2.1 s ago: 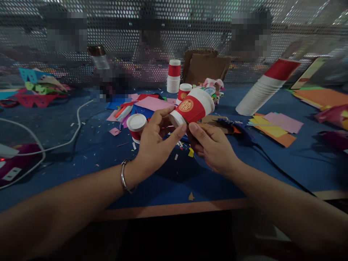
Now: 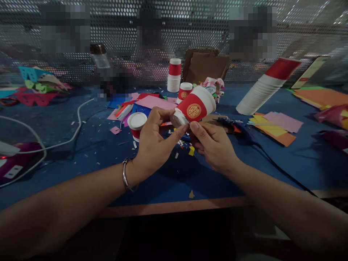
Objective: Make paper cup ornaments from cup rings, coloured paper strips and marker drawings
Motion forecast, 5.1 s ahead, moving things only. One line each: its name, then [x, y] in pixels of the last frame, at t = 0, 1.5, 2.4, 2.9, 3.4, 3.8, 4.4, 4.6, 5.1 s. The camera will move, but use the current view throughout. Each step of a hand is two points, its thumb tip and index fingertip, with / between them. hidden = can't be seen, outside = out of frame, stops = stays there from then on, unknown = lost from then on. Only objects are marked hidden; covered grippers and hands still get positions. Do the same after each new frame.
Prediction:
red and white paper cup: [195, 107] [195, 107] [192, 109] [193, 109] [192, 110] [192, 112] [191, 123] [191, 121] [187, 119]
left hand: [192, 128]/[174, 116] [188, 130]/[176, 116] [187, 129]/[175, 117] [185, 132]/[176, 118] [186, 124]/[175, 114] [186, 129]/[177, 115] [185, 132]/[177, 119] [190, 135]/[180, 120] [189, 135]/[179, 119]
right hand: [189, 121]/[194, 140] [190, 122]/[192, 140] [188, 121]/[194, 141] [189, 121]/[194, 140] [187, 122]/[198, 141] [186, 125]/[198, 142] [185, 128]/[193, 142] stops

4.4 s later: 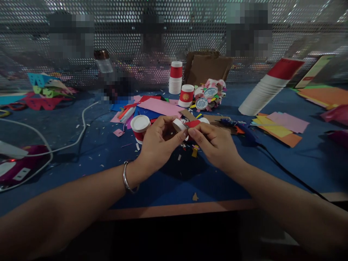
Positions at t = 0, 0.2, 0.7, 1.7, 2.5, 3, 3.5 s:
red and white paper cup: [194, 125] [194, 123] [189, 120] [185, 117] [184, 116] [188, 109] [173, 119]
round white paper cup base: [179, 128] [184, 130] [182, 127] [179, 144] [181, 156] [180, 158] [180, 158]
small dark snips: hidden hidden hidden hidden [215, 117] [219, 110] [206, 118]
left hand: [188, 133]/[179, 121] [192, 136]/[183, 122] [192, 137]/[181, 120] [192, 154]/[197, 133] [181, 143]/[184, 148] [179, 141]/[175, 122] [190, 139]/[181, 114]
right hand: [188, 129]/[195, 143] [189, 128]/[193, 141] [188, 130]/[193, 141] [180, 149]/[185, 150] [201, 118]/[206, 119] [204, 112]/[209, 118] [192, 121]/[202, 129]

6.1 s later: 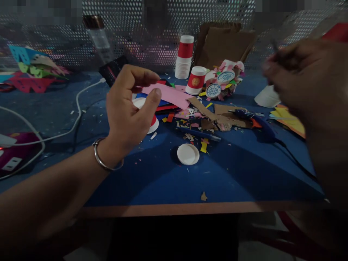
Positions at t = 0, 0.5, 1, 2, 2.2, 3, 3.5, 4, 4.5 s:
red and white paper cup: [148, 120] [148, 120] [157, 114] [192, 97] [194, 104] [197, 100] [195, 98] [193, 97] [193, 100]
small dark snips: hidden [200, 139] [202, 139] [233, 101] [220, 111] [203, 120] [203, 122] [202, 124] [201, 125]
left hand: [167, 89]/[159, 82] [159, 91]/[152, 84] [162, 117]/[157, 102] [197, 117]/[183, 90] [199, 121]/[188, 96] [201, 117]/[185, 94] [197, 123]/[179, 98] [196, 121]/[176, 98] [192, 123]/[177, 104]

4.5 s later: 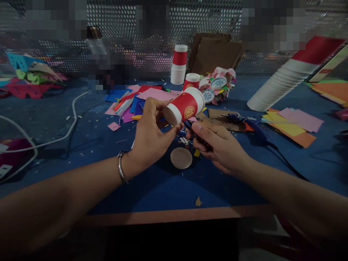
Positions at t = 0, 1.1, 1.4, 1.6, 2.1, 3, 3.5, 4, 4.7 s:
red and white paper cup: [185, 107] [196, 109] [198, 108] [196, 107] [198, 105] [203, 105] [198, 103] [201, 103] [202, 105]
small dark snips: [193, 130] [199, 133] [199, 132] [198, 132] [197, 131] [196, 130] [195, 130] [196, 127] hidden
left hand: [185, 128]/[170, 110] [188, 132]/[180, 114] [191, 133]/[183, 114] [194, 125]/[179, 111] [194, 123]/[184, 110] [198, 137]/[190, 111] [193, 130]/[187, 105] [191, 119]/[186, 103] [192, 126]/[188, 104]
right hand: [189, 121]/[189, 140] [195, 116]/[196, 135] [195, 116]/[199, 135] [194, 117]/[199, 135] [195, 120]/[199, 140] [197, 123]/[202, 145] [196, 123]/[200, 143] [198, 121]/[198, 140] [197, 125]/[201, 144]

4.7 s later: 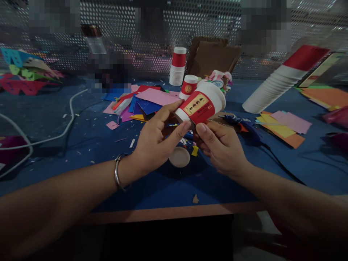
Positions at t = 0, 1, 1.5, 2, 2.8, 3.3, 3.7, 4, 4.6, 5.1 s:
red and white paper cup: [201, 105] [199, 104] [200, 106] [199, 102] [200, 104] [207, 99] [209, 102] [208, 102] [206, 100] [201, 105]
left hand: [191, 125]/[188, 104] [192, 126]/[187, 105] [193, 130]/[188, 109] [188, 118]/[184, 102] [193, 131]/[191, 107] [190, 116]/[193, 99] [192, 125]/[194, 97] [196, 132]/[197, 99] [196, 127]/[194, 96] [192, 133]/[189, 102]

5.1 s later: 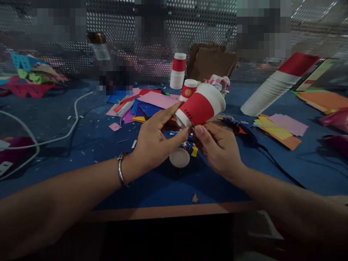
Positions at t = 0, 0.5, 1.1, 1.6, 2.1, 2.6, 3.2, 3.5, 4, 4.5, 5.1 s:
left hand: [192, 134]/[189, 104] [191, 125]/[189, 101] [188, 125]/[183, 105] [190, 126]/[182, 109] [191, 126]/[182, 110] [190, 124]/[182, 110] [192, 125]/[182, 110] [195, 131]/[182, 112] [193, 132]/[183, 110] [192, 127]/[189, 113] [197, 130]/[192, 115]

